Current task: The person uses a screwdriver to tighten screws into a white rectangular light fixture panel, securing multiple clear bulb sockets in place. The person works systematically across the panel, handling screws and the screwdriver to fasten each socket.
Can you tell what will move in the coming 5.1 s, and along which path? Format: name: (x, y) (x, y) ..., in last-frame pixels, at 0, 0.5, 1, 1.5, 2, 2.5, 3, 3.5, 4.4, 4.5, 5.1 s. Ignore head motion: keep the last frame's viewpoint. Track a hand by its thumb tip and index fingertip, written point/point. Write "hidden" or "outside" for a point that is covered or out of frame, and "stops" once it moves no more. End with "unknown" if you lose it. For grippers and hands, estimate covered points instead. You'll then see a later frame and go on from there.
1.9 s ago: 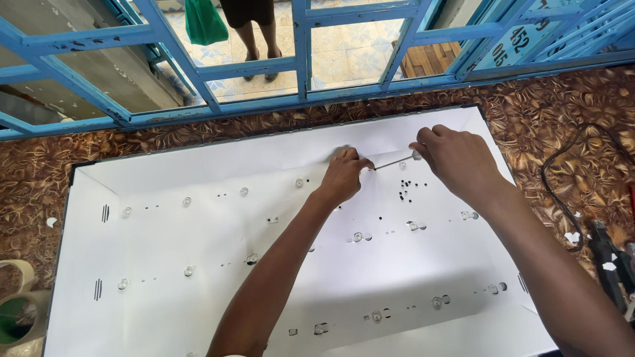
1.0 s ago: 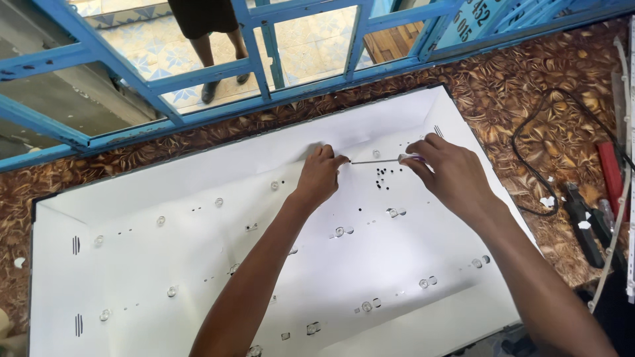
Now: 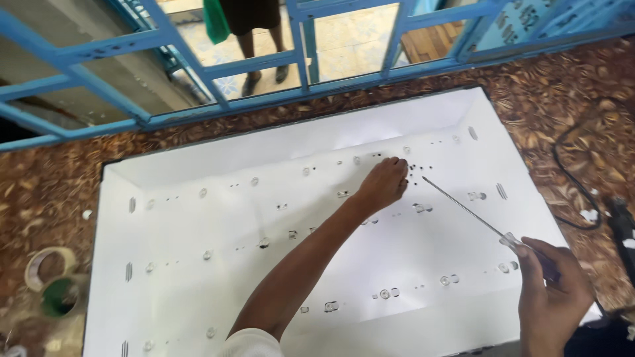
purple-handled screwdriver: (496, 232) (406, 263) (394, 277) (393, 279) (385, 288) (378, 294) (371, 258) (241, 208) (210, 175) stops
small black screw: hidden (318, 232) (303, 253) (304, 254) (305, 254) (295, 266) (277, 251) (196, 228) (185, 198) (186, 198) (190, 197)
left hand: (401, 179)/(399, 179) (321, 239)/(321, 238) (300, 256)/(300, 252) (300, 256)/(301, 252) (299, 260)/(303, 250) (297, 280)/(283, 250) (279, 328)/(286, 309) (159, 355)/(171, 333) (85, 334)/(97, 319) (83, 334)/(97, 319) (75, 339)/(85, 326)
right hand: (523, 246)/(528, 241) (430, 269)/(431, 264) (415, 281)/(417, 276) (415, 284)/(414, 278) (405, 293)/(406, 288) (400, 311)/(402, 301) (395, 260)/(422, 255) (248, 194)/(266, 181) (209, 161)/(225, 154) (209, 161)/(222, 155) (204, 158)/(215, 160)

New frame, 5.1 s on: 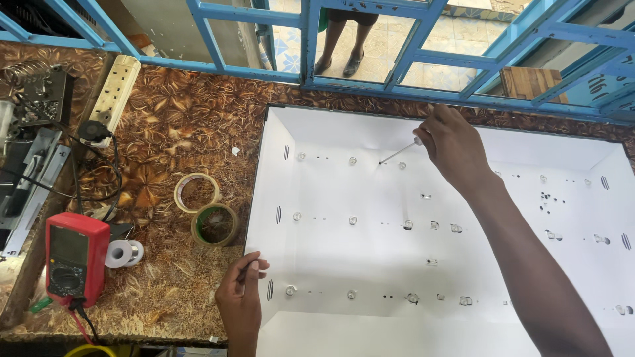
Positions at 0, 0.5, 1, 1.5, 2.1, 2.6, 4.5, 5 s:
purple-handled screwdriver: (414, 144) (412, 137) (411, 136) (410, 138) (411, 136) (422, 143) (445, 152) (623, 233)
right hand: (418, 131)/(425, 136) (421, 119)/(422, 125) (422, 122)/(411, 122) (424, 121)/(423, 127) (420, 126)/(418, 128) (434, 135)/(436, 136) (448, 147)/(464, 141) outside

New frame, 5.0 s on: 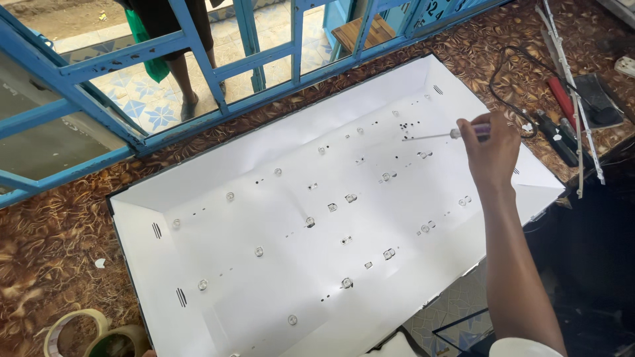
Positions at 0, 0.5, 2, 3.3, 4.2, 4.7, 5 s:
purple-handled screwdriver: (449, 134) (444, 154) (343, 279) (286, 314) (294, 318) (290, 320) (289, 323)
small black screw: hidden (392, 158) (249, 315) (216, 319) (225, 321) (218, 319) (214, 320)
right hand: (457, 123)/(475, 125) (459, 142)/(469, 146) (365, 262)/(376, 260) (312, 315)/(311, 309) (319, 319)/(320, 311) (315, 322)/(316, 315) (316, 326)/(313, 321)

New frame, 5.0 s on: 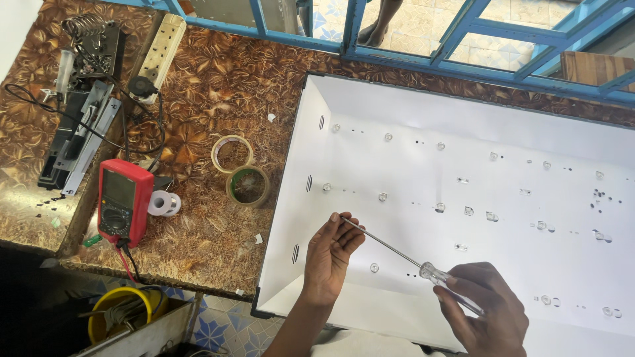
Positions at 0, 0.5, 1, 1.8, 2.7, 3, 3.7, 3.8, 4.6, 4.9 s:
purple-handled screwdriver: (420, 266) (411, 264) (404, 262) (406, 261) (393, 113) (383, 113) (369, 105) (372, 101) (371, 91) (370, 97)
small black screw: (341, 217) (338, 215) (337, 214) (333, 214) (354, 130) stops
left hand: (335, 216)/(348, 217) (332, 213)/(344, 215) (330, 213)/(339, 214) (328, 215)/(339, 214) (313, 225)/(333, 227) (312, 224)/(331, 227) (320, 221)/(337, 226) (321, 222)/(339, 226) (326, 222)/(342, 227) (329, 223)/(345, 228)
right hand: (441, 287)/(450, 282) (432, 287)/(435, 283) (427, 288)/(427, 284) (423, 282)/(434, 274) (406, 104)/(416, 98) (396, 104)/(404, 99) (378, 100)/(380, 97) (380, 95)/(384, 92) (387, 77)/(380, 88) (388, 91)/(360, 78)

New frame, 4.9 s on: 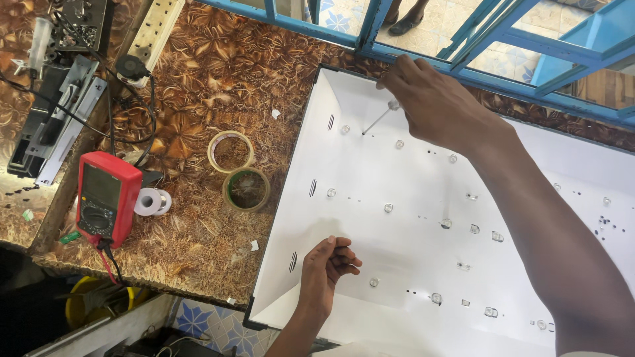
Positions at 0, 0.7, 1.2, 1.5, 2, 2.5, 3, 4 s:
purple-handled screwdriver: (390, 108) (393, 102) (395, 103) (389, 104) (382, 111) (379, 111) (387, 105) (616, 334)
left hand: (332, 239)/(349, 245) (334, 239)/(352, 245) (338, 239)/(356, 246) (340, 241)/(356, 248) (337, 243)/(355, 250) (302, 258)/(320, 258) (273, 278)/(291, 273) (389, 311)/(400, 289)
right hand: (410, 104)/(381, 86) (411, 86)/(398, 85) (398, 87)/(401, 84) (419, 95)/(384, 89) (384, 86)/(396, 95) (398, 89)/(378, 90) (401, 82)/(398, 92) outside

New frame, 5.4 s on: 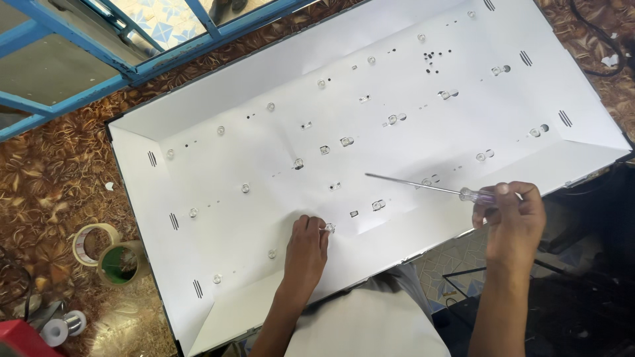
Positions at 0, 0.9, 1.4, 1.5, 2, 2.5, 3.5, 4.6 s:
purple-handled screwdriver: (458, 192) (483, 157) (468, 150) (472, 149) (521, 137) outside outside (478, 101)
pile of small black screws: (432, 60) (432, 60) (432, 60) (432, 60) (432, 60) (432, 60) (432, 60) (428, 77)
left hand: (324, 232)/(324, 229) (343, 225)/(330, 224) (342, 224)/(327, 225) (342, 224)/(326, 225) (334, 227)/(319, 227) (336, 226)/(327, 217) (420, 254)/(420, 250) (451, 205)/(449, 205)
right hand: (499, 186)/(503, 193) (463, 169)/(455, 176) (457, 163)/(458, 175) (460, 162)/(460, 176) (515, 154)/(510, 161) outside outside (498, 115)/(478, 101)

